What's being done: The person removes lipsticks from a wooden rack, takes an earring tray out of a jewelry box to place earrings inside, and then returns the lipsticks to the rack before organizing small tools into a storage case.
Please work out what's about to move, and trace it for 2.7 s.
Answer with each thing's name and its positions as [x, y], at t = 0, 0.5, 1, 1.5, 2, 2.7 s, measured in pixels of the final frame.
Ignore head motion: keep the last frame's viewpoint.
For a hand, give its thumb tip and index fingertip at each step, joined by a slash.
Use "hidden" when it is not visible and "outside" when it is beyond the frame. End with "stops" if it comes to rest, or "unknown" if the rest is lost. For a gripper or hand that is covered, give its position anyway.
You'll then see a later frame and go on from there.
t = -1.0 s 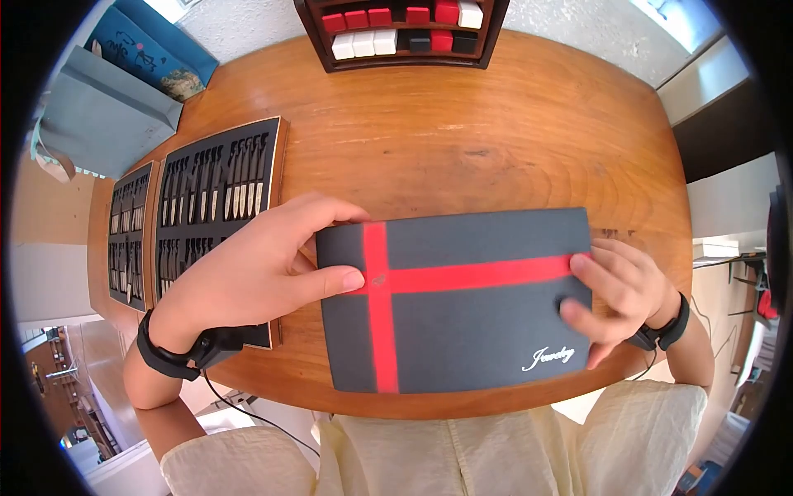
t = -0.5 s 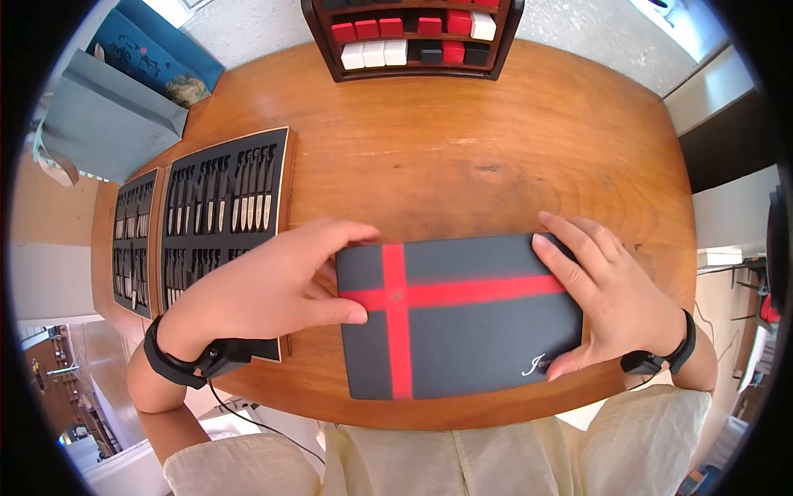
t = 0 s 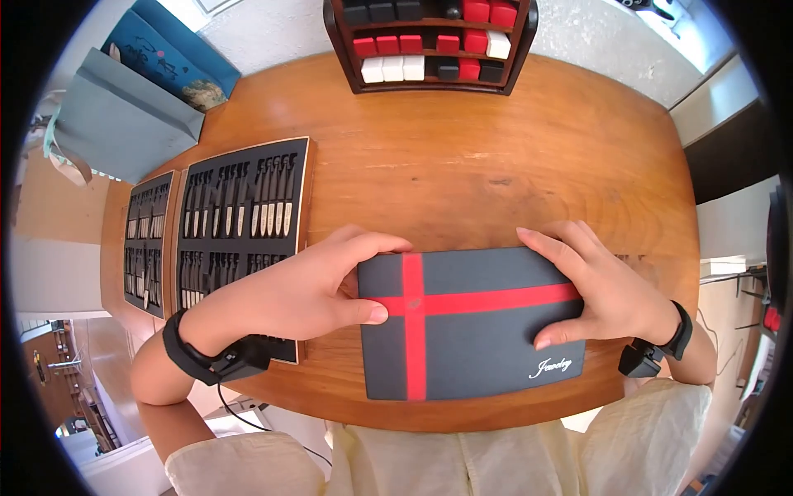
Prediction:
dark gray jewelry box with red cross stripes: [472, 324] [462, 247] [462, 242] [465, 256] [470, 240] [470, 240]
left hand: [375, 315]/[403, 250] [375, 235]/[400, 178] [367, 224]/[394, 172] [371, 221]/[404, 171] [309, 155]/[337, 143] [199, 137]/[235, 121]
right hand: [538, 352]/[523, 238] [523, 239]/[519, 176] [517, 226]/[516, 174] [510, 176]/[509, 173] [508, 171]/[515, 172] [513, 165]/[515, 167]

